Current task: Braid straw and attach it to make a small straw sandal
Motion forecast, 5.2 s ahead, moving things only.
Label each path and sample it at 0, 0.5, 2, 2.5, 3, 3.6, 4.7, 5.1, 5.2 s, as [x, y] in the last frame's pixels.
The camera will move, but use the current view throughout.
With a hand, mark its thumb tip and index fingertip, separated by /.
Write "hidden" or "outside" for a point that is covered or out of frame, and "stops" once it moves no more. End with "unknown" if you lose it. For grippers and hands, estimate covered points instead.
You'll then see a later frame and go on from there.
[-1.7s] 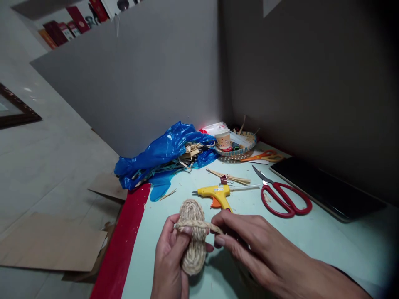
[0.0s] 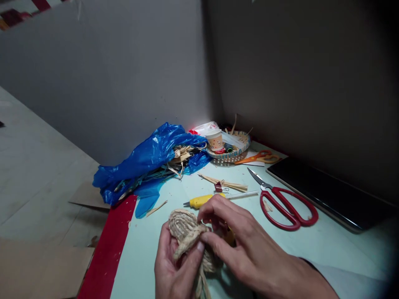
small woven straw sandal with braided strap: [190, 239] [192, 236] [192, 231] [194, 234] [187, 253] [184, 254] [184, 267] stops
left hand: [205, 232]/[187, 217] [203, 226]/[175, 211] [192, 234]/[175, 200] [161, 217]/[174, 203] [165, 231]/[171, 219] [171, 230]/[175, 220] [173, 245]/[177, 245] [170, 238]/[174, 259] [176, 242]/[178, 247]
right hand: [206, 229]/[201, 230] [211, 230]/[206, 233] [202, 224]/[203, 217] [204, 228]/[203, 222] [194, 240]/[191, 238] [196, 239]/[190, 238] [193, 247]/[190, 251] stops

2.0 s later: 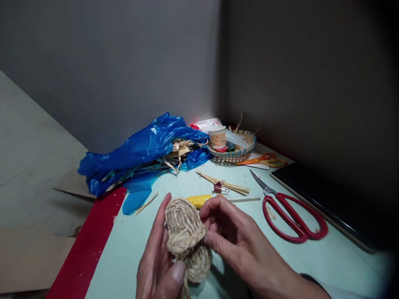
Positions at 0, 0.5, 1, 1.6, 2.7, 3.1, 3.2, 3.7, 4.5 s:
small woven straw sandal with braided strap: [188, 238] [189, 240] [178, 262] [175, 263] [174, 279] [172, 280] [172, 280] [169, 293] [173, 291]
left hand: [190, 245]/[170, 198] [153, 219]/[168, 201] [155, 234]/[163, 220] [162, 233]/[168, 221] [163, 250]/[168, 251] [161, 243]/[163, 268] [167, 247]/[169, 253] [174, 263]/[168, 266] [162, 257]/[157, 260]
right hand: [200, 230]/[201, 222] [202, 234]/[201, 227] [188, 246]/[184, 243] [191, 245]/[183, 243] [186, 254]/[183, 259] [186, 257]/[182, 260] [185, 256]/[181, 258] [175, 274]/[174, 268] [207, 200]/[199, 202]

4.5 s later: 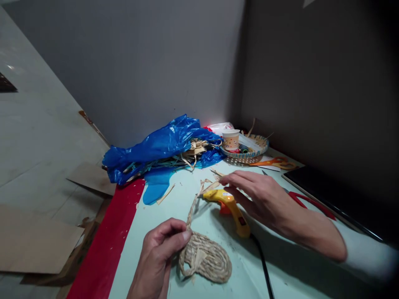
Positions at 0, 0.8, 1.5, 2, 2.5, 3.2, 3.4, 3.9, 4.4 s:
small woven straw sandal with braided strap: [204, 257] hidden hidden [211, 258] [198, 239] [193, 209] [187, 215] [176, 208] [176, 209]
right hand: [229, 189]/[221, 191] [257, 191]/[257, 198] [255, 181]/[255, 189] [230, 224]/[227, 232] [241, 247]/[244, 250] [218, 224]/[224, 224] [213, 231]/[220, 235] [202, 243]/[206, 243] [212, 248]/[212, 258]

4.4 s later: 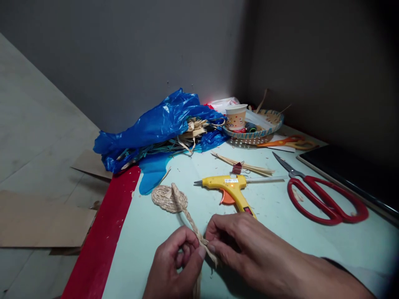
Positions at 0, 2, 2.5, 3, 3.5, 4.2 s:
right hand: [212, 242]/[212, 252] [205, 253]/[208, 260] [207, 258]/[209, 268] [205, 249]/[211, 256] [210, 242]/[205, 254] [214, 272]/[213, 291]

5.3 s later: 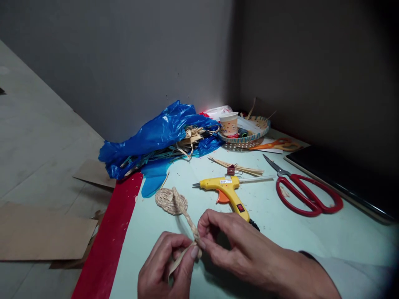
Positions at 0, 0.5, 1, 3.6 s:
right hand: [202, 242]/[202, 244] [198, 239]/[200, 245] [197, 235]/[200, 240] [202, 247]/[206, 257]

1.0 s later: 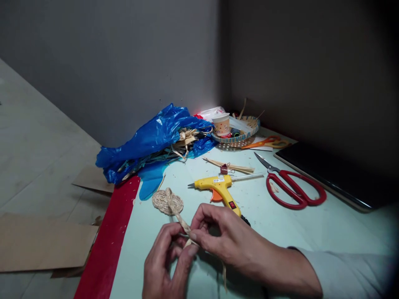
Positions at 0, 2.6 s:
right hand: [190, 233]/[192, 237] [195, 244]/[199, 254]

